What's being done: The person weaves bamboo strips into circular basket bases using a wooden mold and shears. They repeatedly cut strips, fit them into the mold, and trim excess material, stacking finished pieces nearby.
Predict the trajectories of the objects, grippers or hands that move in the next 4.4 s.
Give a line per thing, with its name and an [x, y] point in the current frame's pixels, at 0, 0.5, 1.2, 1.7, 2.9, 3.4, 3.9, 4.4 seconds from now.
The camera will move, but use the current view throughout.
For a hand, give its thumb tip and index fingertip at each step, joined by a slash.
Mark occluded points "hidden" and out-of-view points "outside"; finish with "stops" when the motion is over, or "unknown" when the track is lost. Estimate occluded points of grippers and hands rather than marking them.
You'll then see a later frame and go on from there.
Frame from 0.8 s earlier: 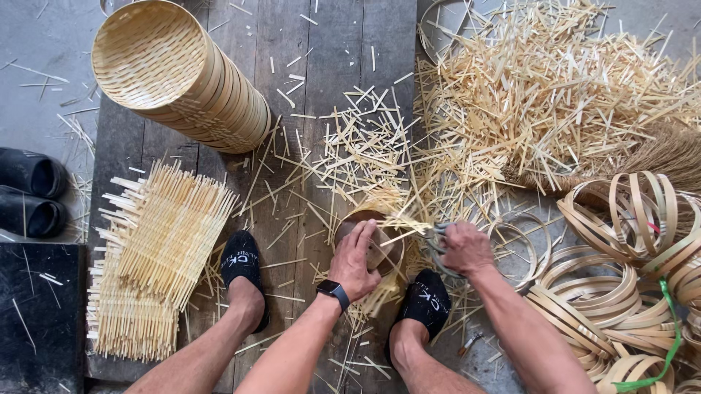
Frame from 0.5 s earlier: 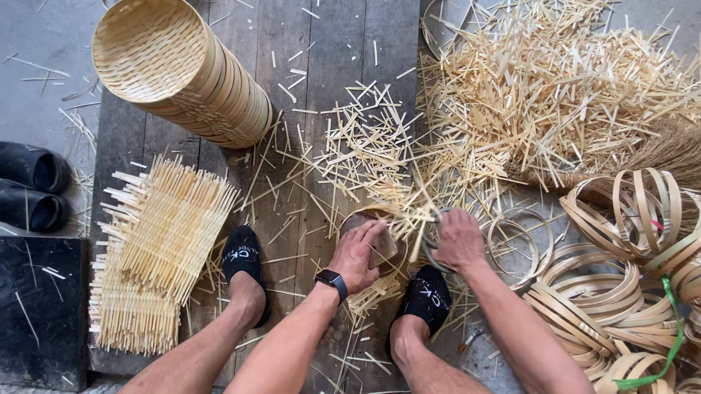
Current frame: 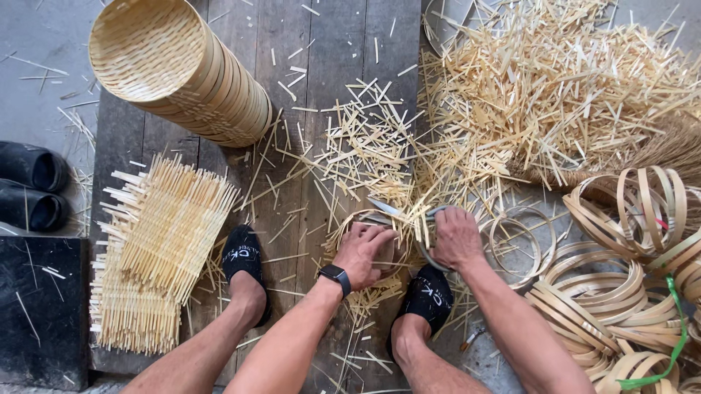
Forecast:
grey-handled metal shears: [417, 224] [423, 225] [431, 226] [429, 231] [414, 227] [418, 228] [482, 210] [477, 206]
round wooden mold with block handle: [375, 243] [375, 239] [374, 239] [370, 241] [372, 245] [369, 243] [373, 246] [371, 263]
round woven bamboo basket base: [372, 241] [372, 237] [371, 234] [370, 238] [372, 245] [369, 243] [372, 246] [372, 260]
left hand: [375, 268]/[394, 231] [379, 268]/[378, 218] [388, 263]/[372, 216] [378, 272]/[384, 224] [370, 274]/[392, 235] [381, 276]/[392, 242] [390, 272]/[372, 229] [386, 238]/[377, 226]
right hand: [434, 233]/[447, 226] [442, 241]/[454, 226] [449, 230]/[460, 229] [452, 240]/[459, 230] [430, 242]/[447, 227] [428, 244]/[446, 224] [456, 226]/[486, 232] [402, 258]/[403, 252]

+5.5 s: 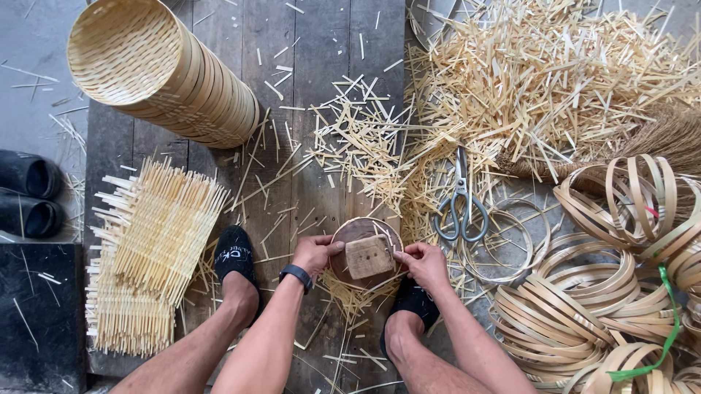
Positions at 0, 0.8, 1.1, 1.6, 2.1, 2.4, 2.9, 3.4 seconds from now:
round wooden mold with block handle: [366, 253] [362, 237] [358, 239] [384, 222] [406, 240] [402, 249] [402, 258] [396, 259]
round woven bamboo basket base: [365, 253] [363, 238] [355, 242] [378, 212] [323, 227] [315, 224] [245, 82] [114, 40]
left hand: [342, 244]/[337, 238] [346, 252]/[350, 253] [336, 246]/[336, 245] [359, 216]/[362, 205] [290, 196]/[295, 218] [355, 241]/[333, 206] [239, 157]/[253, 135] [134, 97]/[151, 86]
right hand: [396, 254]/[402, 253] [386, 256]/[385, 260] [408, 241]/[412, 249] [369, 241]/[397, 216] [405, 250]/[428, 222] [400, 255]/[423, 229] [399, 266]/[424, 237] [394, 267]/[418, 236]

